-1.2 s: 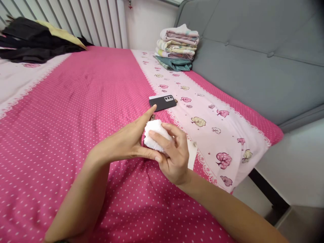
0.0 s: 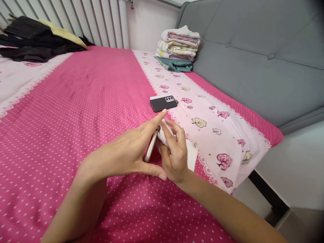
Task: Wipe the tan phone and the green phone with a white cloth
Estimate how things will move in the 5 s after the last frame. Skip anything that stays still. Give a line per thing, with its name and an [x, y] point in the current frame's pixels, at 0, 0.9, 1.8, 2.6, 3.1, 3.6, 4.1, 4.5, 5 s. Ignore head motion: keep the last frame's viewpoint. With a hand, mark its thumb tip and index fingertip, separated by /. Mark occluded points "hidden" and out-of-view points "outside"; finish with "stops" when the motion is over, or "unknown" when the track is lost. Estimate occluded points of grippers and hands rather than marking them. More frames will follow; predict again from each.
tan phone: [151, 144] [144, 146] stops
crumpled white cloth: [164, 134] [157, 137] [156, 142] [154, 147] [152, 156] [153, 163] [155, 151] [161, 142] [159, 142]
left hand: [169, 177]/[171, 112] [160, 165]/[157, 127] [157, 163]/[153, 124] [156, 161]/[151, 123] [155, 160]/[150, 122] stops
right hand: [166, 141]/[161, 120] [159, 147]/[151, 126] [158, 147]/[153, 143] [157, 152]/[154, 150] [154, 160]/[152, 157] [153, 166]/[152, 164] [159, 153]/[156, 152] [168, 147]/[162, 146] [167, 148]/[161, 146]

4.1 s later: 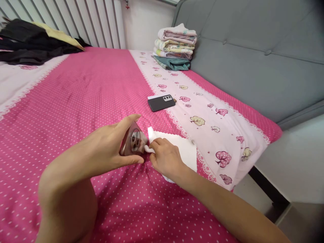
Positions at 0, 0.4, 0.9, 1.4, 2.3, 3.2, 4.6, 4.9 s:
crumpled white cloth: [150, 149] [156, 140] [154, 140] stops
right hand: [153, 151]/[151, 150] [163, 145]/[157, 143] [162, 146]/[156, 144] stops

